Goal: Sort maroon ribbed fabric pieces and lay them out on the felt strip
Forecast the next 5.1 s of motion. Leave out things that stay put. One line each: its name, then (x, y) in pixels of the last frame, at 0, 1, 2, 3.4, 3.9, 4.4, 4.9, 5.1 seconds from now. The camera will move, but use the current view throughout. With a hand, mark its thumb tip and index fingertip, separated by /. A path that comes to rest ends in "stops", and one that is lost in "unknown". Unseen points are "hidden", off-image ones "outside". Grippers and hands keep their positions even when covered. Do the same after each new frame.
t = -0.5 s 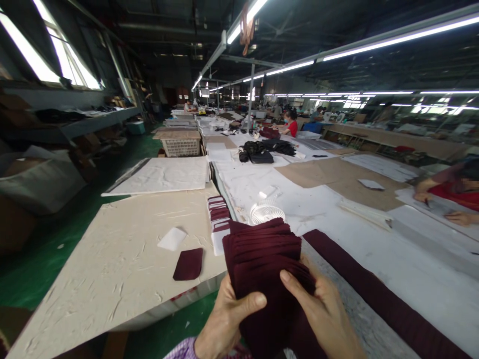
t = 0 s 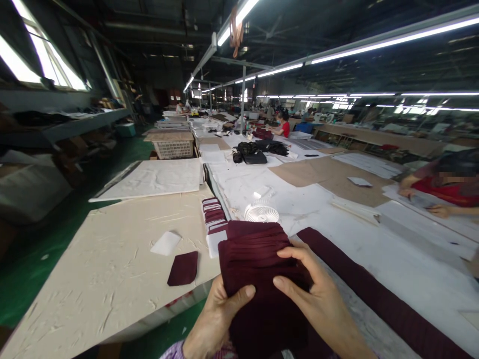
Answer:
stack of maroon ribbed fabric pieces: (260, 279) (258, 284) (260, 282) (256, 264) (255, 274) (258, 273) (269, 285) (268, 275)
small bundle of maroon ribbed fabric: hidden hidden hidden (277, 306) (271, 332) (270, 333) (350, 315) (366, 313)
left hand: (255, 285)/(255, 273) (255, 282)/(255, 268) (256, 284)/(257, 269) (254, 278)/(253, 272) (234, 283)/(248, 271) (251, 273)/(254, 276) (275, 274)/(274, 273) (275, 264)/(270, 264)
right hand: (278, 273)/(279, 257) (277, 270)/(278, 264) (284, 266)/(278, 263) (276, 298)/(270, 283) outside outside/(283, 357) (355, 301)/(358, 312) (367, 293)/(368, 303)

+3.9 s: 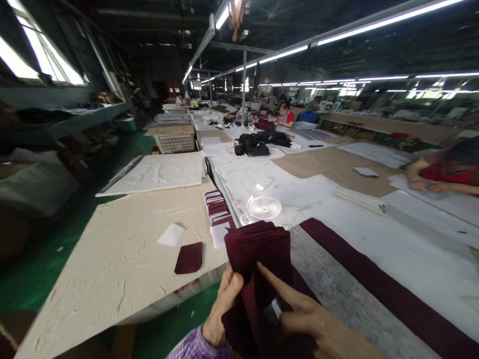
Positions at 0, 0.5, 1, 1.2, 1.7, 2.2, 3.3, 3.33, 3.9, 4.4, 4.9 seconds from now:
stack of maroon ribbed fabric pieces: (257, 261) (260, 260) (271, 272) (270, 263) (262, 261) stops
small bundle of maroon ribbed fabric: (273, 314) (266, 317) (349, 303) (366, 303) (322, 258) (303, 246) (302, 247) (302, 247) (302, 249) (301, 244) hidden
left hand: (236, 269)/(250, 258) (254, 261)/(256, 264) (278, 262)/(276, 261) (278, 253)/(272, 253) (271, 257)/(270, 254) stops
right hand: (278, 345)/(270, 343) (290, 348)/(284, 336) (357, 287)/(359, 297) (368, 279)/(369, 289) (317, 239)/(317, 242) (298, 229)/(300, 232) (312, 235)/(312, 233) (312, 235)/(311, 233) (305, 233)/(307, 232) (300, 238)/(303, 228) unknown

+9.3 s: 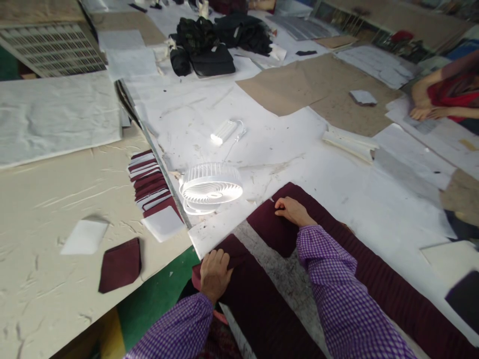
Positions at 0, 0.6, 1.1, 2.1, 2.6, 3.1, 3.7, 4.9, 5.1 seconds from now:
right hand: (275, 209)/(278, 208) (278, 215)/(281, 207) (282, 214)/(286, 215) (274, 208)/(273, 204) (274, 209)/(275, 209) (271, 208)/(273, 206) (273, 208)/(274, 207) (272, 206)/(273, 203) (273, 207)/(273, 202)

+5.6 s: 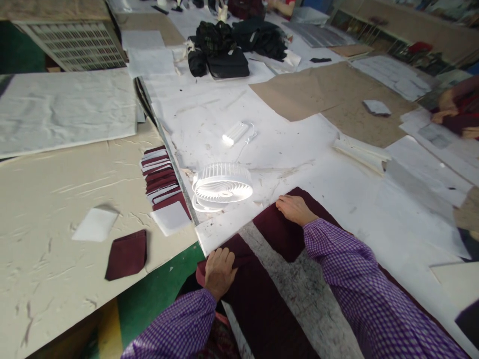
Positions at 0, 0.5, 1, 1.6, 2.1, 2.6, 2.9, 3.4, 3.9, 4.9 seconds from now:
right hand: (277, 209)/(280, 208) (280, 208)/(283, 210) (280, 209)/(282, 209) (282, 214)/(284, 212) (288, 218)/(289, 212) (295, 212)/(290, 211) (292, 224)/(286, 225) (285, 221)/(291, 226) (285, 219)/(289, 221) (284, 217)/(290, 217)

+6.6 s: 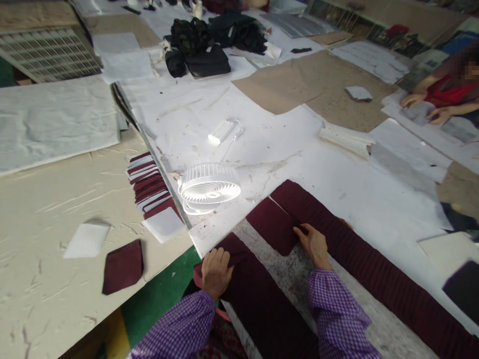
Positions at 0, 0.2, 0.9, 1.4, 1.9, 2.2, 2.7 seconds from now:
right hand: (296, 227)/(298, 228) (296, 228)/(298, 227) (276, 211)/(273, 203) (273, 209)/(275, 209) (290, 219)/(293, 218) (288, 217)/(292, 220) (289, 218)/(292, 215)

